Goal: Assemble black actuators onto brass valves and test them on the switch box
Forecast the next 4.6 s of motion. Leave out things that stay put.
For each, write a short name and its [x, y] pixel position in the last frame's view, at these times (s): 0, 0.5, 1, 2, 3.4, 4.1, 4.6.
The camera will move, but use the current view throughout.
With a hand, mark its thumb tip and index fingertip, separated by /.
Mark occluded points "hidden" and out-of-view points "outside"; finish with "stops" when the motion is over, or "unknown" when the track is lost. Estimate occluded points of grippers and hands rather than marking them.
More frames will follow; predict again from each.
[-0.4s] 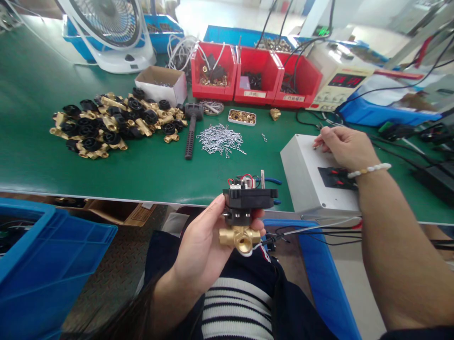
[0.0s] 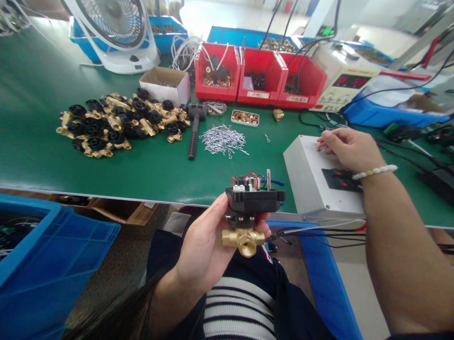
black actuator with brass valve assembly: [250, 213] [251, 216] [251, 215] [248, 212] [225, 226] [229, 222] [239, 203]
left hand: [225, 194]/[255, 199] [227, 194]/[257, 200] [226, 195]/[255, 200] [225, 195]/[254, 200] [228, 209]/[261, 218] [232, 197]/[265, 212] [242, 201]/[213, 173]
right hand: [318, 133]/[318, 144] [317, 133]/[318, 144] [316, 139]/[317, 143] [315, 142]/[317, 143] [313, 142]/[315, 143] [316, 141]/[316, 143] [319, 144]/[321, 131]

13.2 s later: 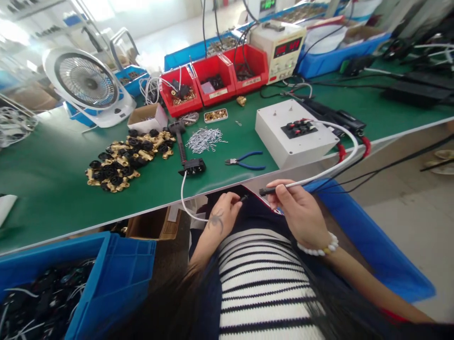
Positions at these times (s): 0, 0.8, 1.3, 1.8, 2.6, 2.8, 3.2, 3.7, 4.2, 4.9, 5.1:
black actuator with white lead: [194, 167] [194, 167] [194, 167] [194, 167] [199, 171] [206, 175] [231, 195] [238, 207] stops
white test cable with black connector: [323, 175] [320, 179] [316, 182] [316, 181] [298, 185] stops
left hand: [237, 202]/[239, 201] [251, 212]/[252, 206] [245, 207]/[252, 208] [245, 204]/[249, 206] [203, 171]/[196, 164] [213, 179]/[201, 163] [245, 209]/[224, 180] [260, 226]/[237, 188] [265, 231]/[242, 192] [268, 235]/[243, 192] [268, 234]/[245, 193]
right hand: [278, 186]/[268, 188] [289, 193]/[276, 193] [282, 196]/[271, 194] [274, 194]/[260, 196] [292, 126]/[290, 130] [285, 99]/[288, 89] [276, 108]/[275, 111] [278, 103]/[278, 113] [279, 103]/[279, 117] [279, 104]/[275, 114] [279, 103]/[277, 113]

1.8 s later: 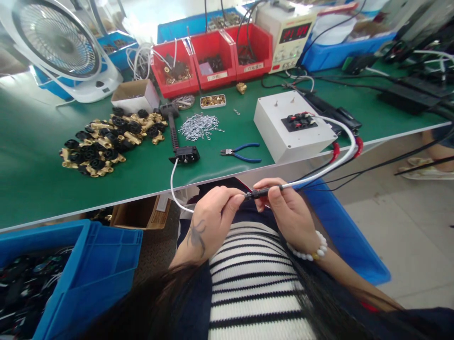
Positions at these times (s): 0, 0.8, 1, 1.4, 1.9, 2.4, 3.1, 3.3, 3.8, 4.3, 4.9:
black actuator with white lead: [187, 155] [192, 158] [199, 163] [228, 184] [237, 197] [243, 199] [242, 201] [241, 201] [240, 201] [239, 201] [202, 161]
white test cable with black connector: [323, 173] [301, 177] stops
left hand: [240, 195]/[243, 198] [196, 159]/[189, 150] [206, 168]/[194, 150] [239, 201]/[219, 169] [254, 219]/[234, 178] [260, 224]/[240, 182] [262, 228]/[241, 182] [262, 227]/[243, 183] [263, 228]/[243, 182] [263, 228]/[243, 182] [213, 165]/[202, 154]
right hand: [272, 186]/[256, 188] [295, 116]/[292, 120] [290, 86]/[294, 76] [279, 95]/[277, 100] [282, 90]/[280, 103] [282, 90]/[280, 107] [282, 92]/[276, 103] [282, 90]/[278, 102] [281, 87]/[280, 102] [283, 90]/[277, 102] [282, 91]/[278, 101]

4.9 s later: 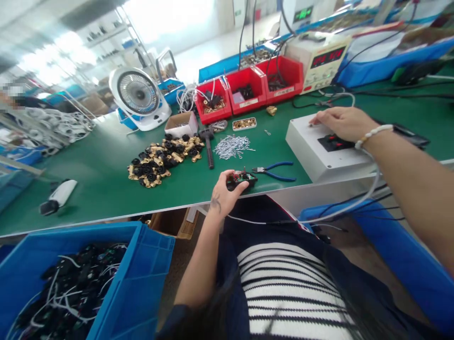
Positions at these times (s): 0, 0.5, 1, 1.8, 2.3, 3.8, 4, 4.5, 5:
black actuator with white lead: [241, 180] [229, 179] [229, 179] [229, 179] [229, 179] [243, 188] [244, 192] [257, 183] [271, 193]
brass valve with black collar: hidden hidden [184, 188] [264, 231] [266, 230] [256, 218] [254, 218] [266, 207] [289, 227]
left hand: [247, 183]/[236, 173] [166, 167]/[157, 162] [188, 183]/[183, 178] [281, 254]/[261, 213] [269, 248]/[254, 204] [240, 193]/[235, 165] [234, 193]/[235, 171] [273, 218]/[245, 173] [299, 236]/[265, 184]
right hand: [318, 115]/[314, 123] [325, 116]/[321, 113] [258, 207]/[253, 200] [272, 254]/[256, 221] [274, 245]/[260, 213] [257, 222]/[252, 208] [252, 222]/[250, 209] [271, 203]/[264, 195] [307, 162]/[272, 172]

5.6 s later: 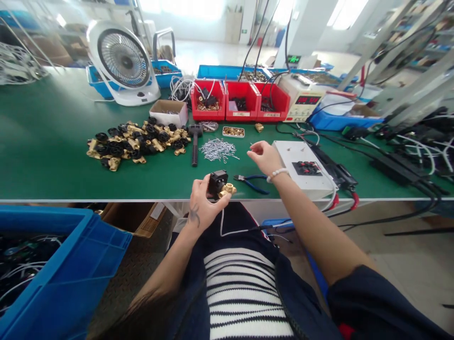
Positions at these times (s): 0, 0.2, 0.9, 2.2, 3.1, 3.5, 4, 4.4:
black actuator with white lead: [217, 182] [220, 183] [217, 186] [231, 193] [224, 181] stops
brass valve with black collar: [228, 190] [229, 190] [229, 195] [242, 215] [231, 193] stops
blue-handled cutting pliers: [251, 181] [251, 181] [251, 181] hidden [265, 165] [249, 181] [261, 165] [269, 158]
small metal cotter pin: hidden [235, 155] [242, 165] [235, 199] hidden hidden hidden hidden
left hand: [229, 195]/[216, 174] [229, 195]/[218, 173] [231, 200]/[215, 174] [245, 219]/[234, 182] [231, 197]/[223, 172] stops
right hand: [248, 154]/[249, 151] [234, 156]/[234, 153] [243, 164]/[241, 164] [243, 193]/[237, 200] [257, 160]/[251, 175] [254, 181]/[252, 172] [258, 171]/[257, 165] [263, 167]/[262, 157]

